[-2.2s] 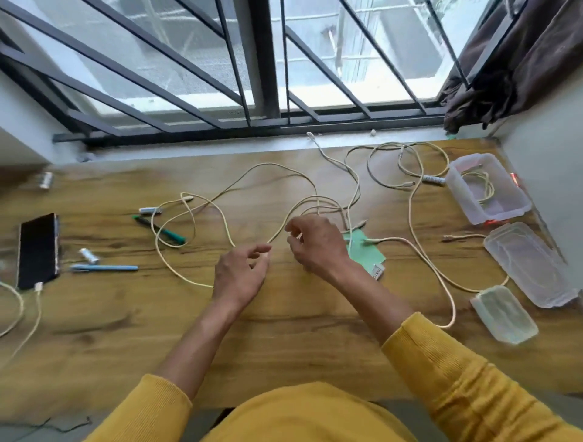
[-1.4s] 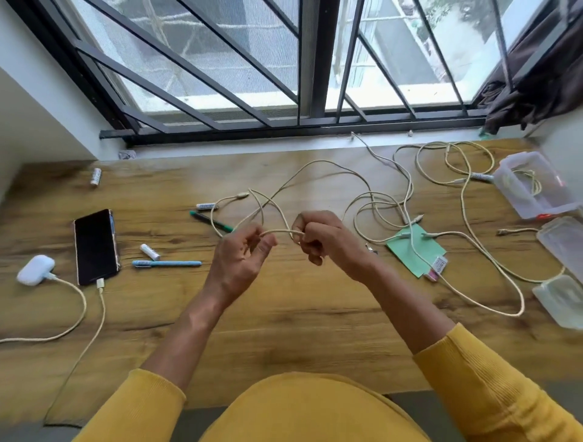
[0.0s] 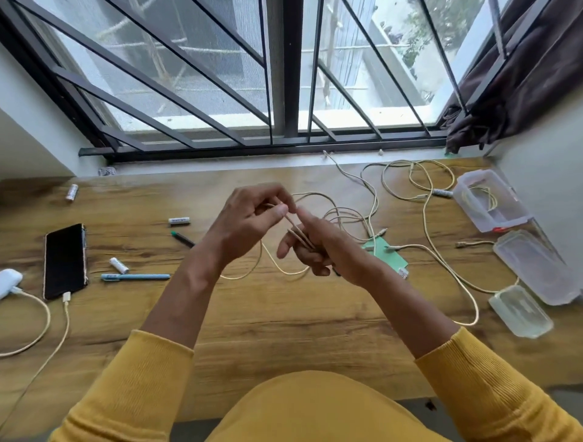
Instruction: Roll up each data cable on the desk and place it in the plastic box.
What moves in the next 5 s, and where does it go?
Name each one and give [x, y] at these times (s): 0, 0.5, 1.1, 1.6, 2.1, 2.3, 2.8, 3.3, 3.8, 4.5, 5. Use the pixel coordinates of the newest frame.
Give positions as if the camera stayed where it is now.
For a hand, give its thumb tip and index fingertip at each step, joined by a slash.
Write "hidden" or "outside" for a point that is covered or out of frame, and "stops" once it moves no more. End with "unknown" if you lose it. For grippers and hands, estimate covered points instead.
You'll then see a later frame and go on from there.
cream data cable: [296, 232] [296, 192] [313, 216] [281, 226] [305, 173] [301, 132] [318, 60] [319, 80] [345, 93] [331, 134] [297, 168]
cream data cable: [344, 219] [344, 219] [344, 219] [344, 219] [344, 219] [326, 234] [305, 215] [304, 227] stops
left hand: [285, 207]/[292, 213] [289, 207]/[295, 221] [321, 229]/[318, 242] [291, 227]/[283, 229] [294, 222]/[292, 237] [296, 235]/[289, 235] [273, 183]/[286, 190] [303, 189]/[292, 164] [326, 147]/[319, 170] [342, 177]/[320, 202] [294, 151]/[279, 162]
right hand: [297, 209]/[282, 253] [333, 141]/[319, 150] [313, 171]/[303, 182] [289, 207]/[310, 229] [335, 127]/[322, 132] [342, 89]/[327, 89] [365, 34]/[361, 22] [353, 49]/[338, 41] [352, 50]/[329, 60] [326, 100]/[312, 105] [308, 131]/[291, 182]

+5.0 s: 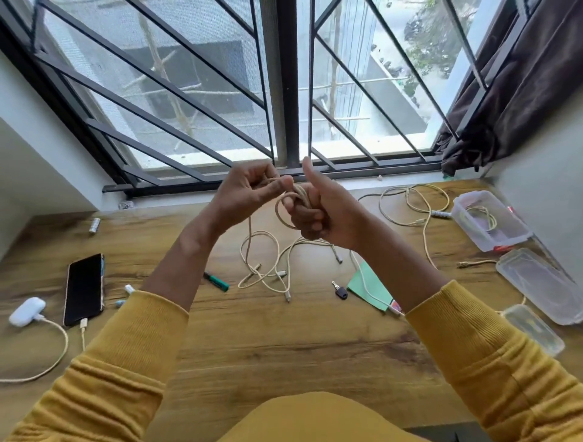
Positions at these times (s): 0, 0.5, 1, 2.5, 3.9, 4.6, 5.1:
cream data cable: [291, 196] [295, 182] [299, 181] [301, 176] [319, 172] [301, 186] [292, 207]
left hand: [288, 181]/[276, 192] [278, 166]/[286, 185] [288, 186]/[298, 195] [291, 195]/[297, 210] [298, 208]/[305, 204] [307, 202]/[295, 175] [310, 216]/[291, 202]
right hand: [299, 164]/[285, 209] [298, 153]/[281, 154] [291, 178]/[259, 160] [300, 144]/[272, 137] [326, 139]/[292, 139] [311, 154]/[266, 183] [293, 166]/[269, 221]

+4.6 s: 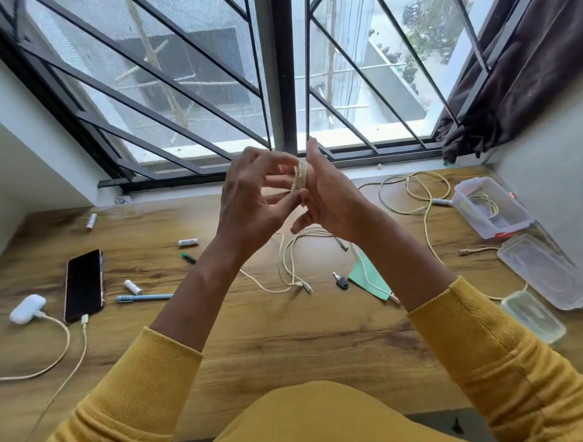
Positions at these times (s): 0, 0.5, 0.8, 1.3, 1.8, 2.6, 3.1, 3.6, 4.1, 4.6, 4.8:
cream data cable: [300, 176] [290, 198] [285, 195] [267, 203] [271, 201] [268, 202] [272, 200] [272, 198] [268, 200] [264, 203] [262, 204]
left hand: [306, 192]/[293, 164] [309, 206]/[289, 192] [302, 196]/[278, 187] [266, 177]/[267, 191] [253, 183]/[279, 194] [255, 174]/[284, 200] [260, 174]/[286, 194] [254, 178]/[282, 191] [251, 184]/[275, 191] [255, 189]/[268, 193] [256, 190]/[273, 191]
right hand: [308, 142]/[263, 173] [291, 155]/[267, 213] [296, 160]/[278, 199] [275, 195]/[276, 185] [285, 196]/[281, 185] [266, 194]/[276, 202] [280, 197]/[280, 208] [286, 198]/[283, 171] [283, 200]/[275, 180] [272, 191]/[272, 187] [272, 185]/[274, 187]

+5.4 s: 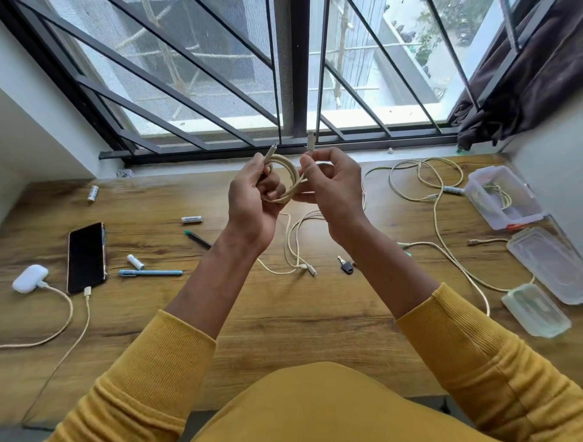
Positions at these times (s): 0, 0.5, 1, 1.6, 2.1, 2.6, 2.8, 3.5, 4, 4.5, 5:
cream data cable: [282, 178] [283, 178] [288, 180] [296, 186] [289, 189] [293, 187] [294, 187] [289, 188] [294, 186] [293, 187] [286, 192]
left hand: [260, 158]/[266, 172] [263, 157]/[270, 172] [270, 162]/[284, 173] [282, 175]/[293, 183] [280, 174]/[286, 187] [294, 178]/[292, 164] [289, 171]/[287, 163] [271, 165]/[277, 164] [286, 169]/[293, 161] [287, 180]/[283, 169] [289, 188]/[297, 183]
right hand: [305, 160]/[307, 162] [299, 171]/[285, 171] [296, 182]/[287, 178] [297, 184]/[298, 180] [298, 170]/[304, 166] [301, 169]/[307, 176] [299, 168]/[306, 177] [302, 169]/[305, 173] [308, 167]/[313, 173] [301, 168]/[306, 173] [297, 175]/[301, 179]

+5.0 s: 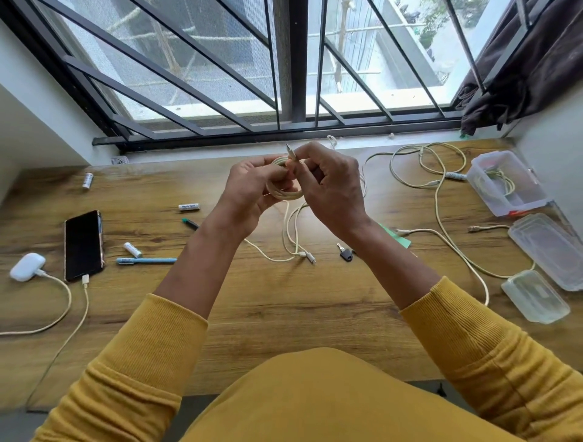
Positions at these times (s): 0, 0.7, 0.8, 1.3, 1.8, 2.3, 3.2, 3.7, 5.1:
cream data cable: [284, 178] [288, 170] [291, 169] [295, 178] [294, 178] [288, 175] [290, 178] [294, 178] [297, 181]
left hand: [287, 174]/[295, 168] [256, 151]/[244, 134] [261, 151]/[252, 137] [285, 170]/[293, 160] [286, 172]/[276, 156] [282, 165]/[278, 155] [282, 163]/[279, 160] [288, 170]/[281, 151] [286, 171]/[284, 159]
right hand: [295, 159]/[299, 164] [304, 151]/[309, 156] [308, 151]/[313, 157] [309, 152]/[314, 159] [302, 160]/[303, 159] [290, 166]/[296, 160] [296, 167]/[300, 157] [306, 168]/[305, 171] [311, 165]/[307, 158]

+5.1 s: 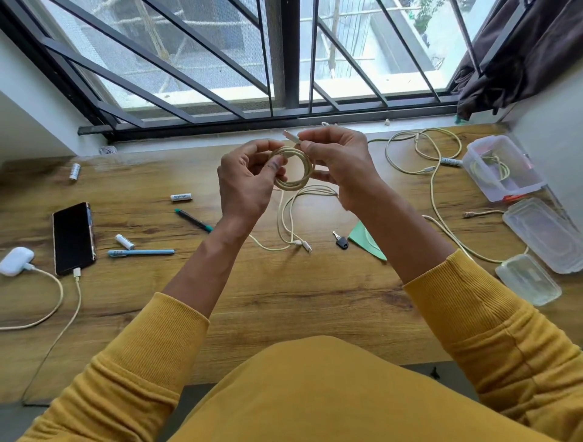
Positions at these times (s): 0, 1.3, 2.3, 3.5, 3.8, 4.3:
cream data cable: [291, 168] [289, 162] [289, 167] [282, 158] [288, 154] [289, 161]
left hand: [280, 157]/[277, 145] [276, 153]/[273, 147] [282, 155]/[276, 149] [267, 157]/[261, 143] [281, 149]/[270, 146] [274, 154]/[276, 148]
right hand: [305, 150]/[301, 143] [297, 156]/[297, 133] [280, 158]/[289, 148] [281, 151]/[286, 149] [293, 137]/[298, 125] [283, 146]/[281, 141]

